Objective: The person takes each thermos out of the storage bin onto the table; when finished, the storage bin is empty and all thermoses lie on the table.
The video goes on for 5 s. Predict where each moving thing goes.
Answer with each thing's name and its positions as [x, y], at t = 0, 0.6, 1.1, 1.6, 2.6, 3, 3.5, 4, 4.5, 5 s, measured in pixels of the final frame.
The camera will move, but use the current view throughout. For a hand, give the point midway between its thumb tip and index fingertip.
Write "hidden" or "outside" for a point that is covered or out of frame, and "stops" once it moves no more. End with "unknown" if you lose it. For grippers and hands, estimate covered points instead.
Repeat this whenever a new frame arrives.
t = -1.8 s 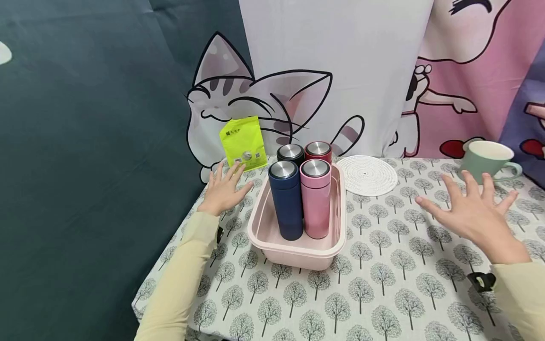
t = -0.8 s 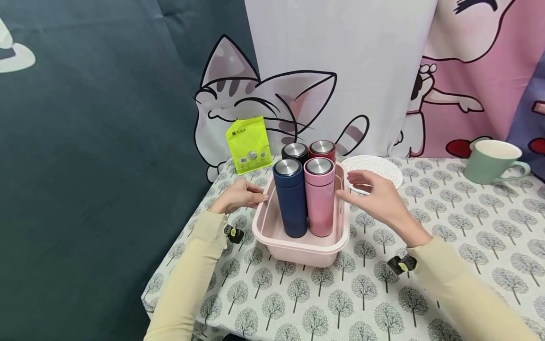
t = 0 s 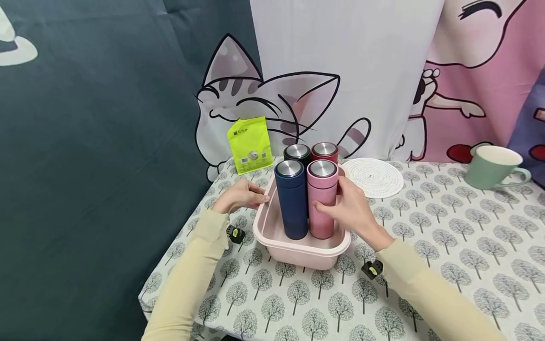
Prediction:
pink thermos: [322, 200] [326, 197] [332, 186] [352, 168] [385, 164] [381, 174] [376, 180] [379, 180] stops
right hand: [321, 193] [325, 191] [333, 179] [352, 163] [386, 158] [383, 166] [377, 172] [381, 173] [393, 170] [397, 167]

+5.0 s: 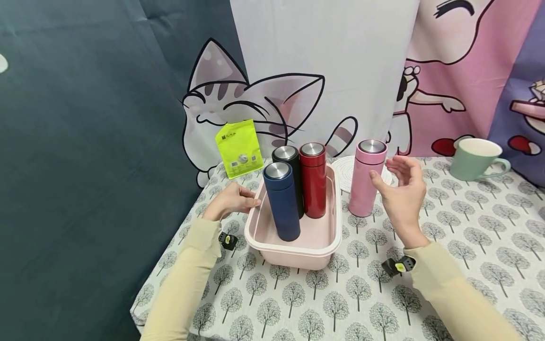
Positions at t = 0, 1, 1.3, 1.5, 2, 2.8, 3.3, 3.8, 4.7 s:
red thermos: [313, 181] [313, 181] [313, 181] [314, 182] [315, 182] [320, 177] [321, 174] [336, 166] [373, 173]
right hand: [383, 165] [332, 168] [324, 167] [316, 169] [314, 171] [319, 169] [321, 168] [336, 164] [376, 172]

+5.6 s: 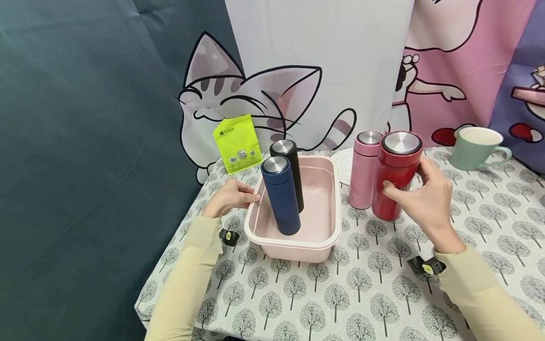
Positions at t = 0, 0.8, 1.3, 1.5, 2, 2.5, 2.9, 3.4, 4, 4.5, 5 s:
red thermos: [394, 177] [404, 176] [405, 176] [407, 176] [408, 175] [402, 173] stops
right hand: [397, 170] [405, 169] [407, 168] [409, 167] [411, 165] [418, 167] [431, 164] [427, 162] [395, 163] [367, 166] [334, 174]

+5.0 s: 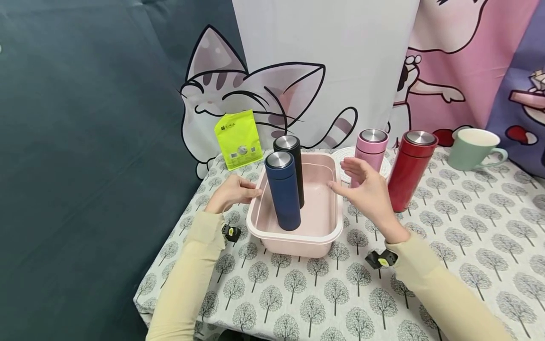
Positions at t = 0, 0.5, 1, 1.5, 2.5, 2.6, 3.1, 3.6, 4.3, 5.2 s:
navy blue thermos: [284, 191] [284, 191] [284, 191] [284, 191] [288, 192] [289, 191] [296, 180] [311, 171] [337, 160] [373, 160]
right hand: [337, 171] [311, 179] [295, 183] [286, 187] [288, 188] [289, 187] [298, 178] [315, 172] [341, 162] [377, 162]

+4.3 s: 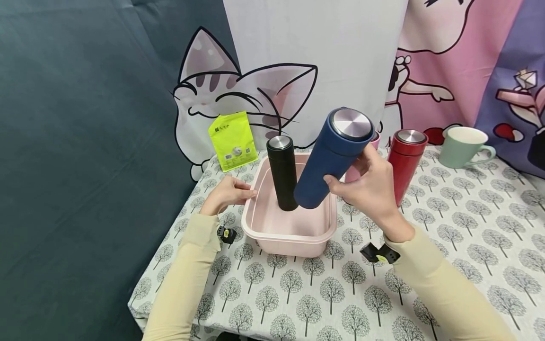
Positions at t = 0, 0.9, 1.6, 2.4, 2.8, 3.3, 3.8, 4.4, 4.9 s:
navy blue thermos: [330, 159] [365, 158] [384, 163] [401, 175] [409, 180] [421, 180] [432, 178] [439, 174] [441, 174]
right hand: [334, 161] [369, 160] [390, 166] [408, 176] [417, 180] [431, 180] [442, 175] [451, 170] [454, 169]

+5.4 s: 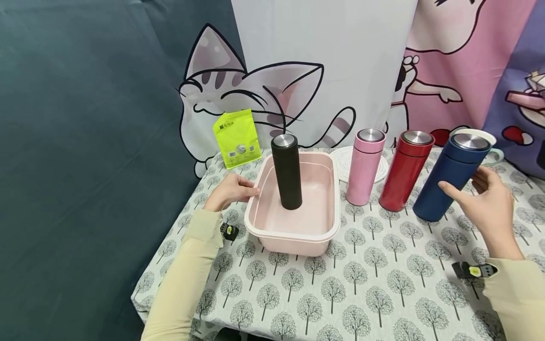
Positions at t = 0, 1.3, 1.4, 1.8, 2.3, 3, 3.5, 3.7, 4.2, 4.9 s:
right hand: [460, 172] [442, 178] [439, 178] [422, 173] [401, 162] [371, 157] [347, 162] [339, 164] [321, 165] [306, 164]

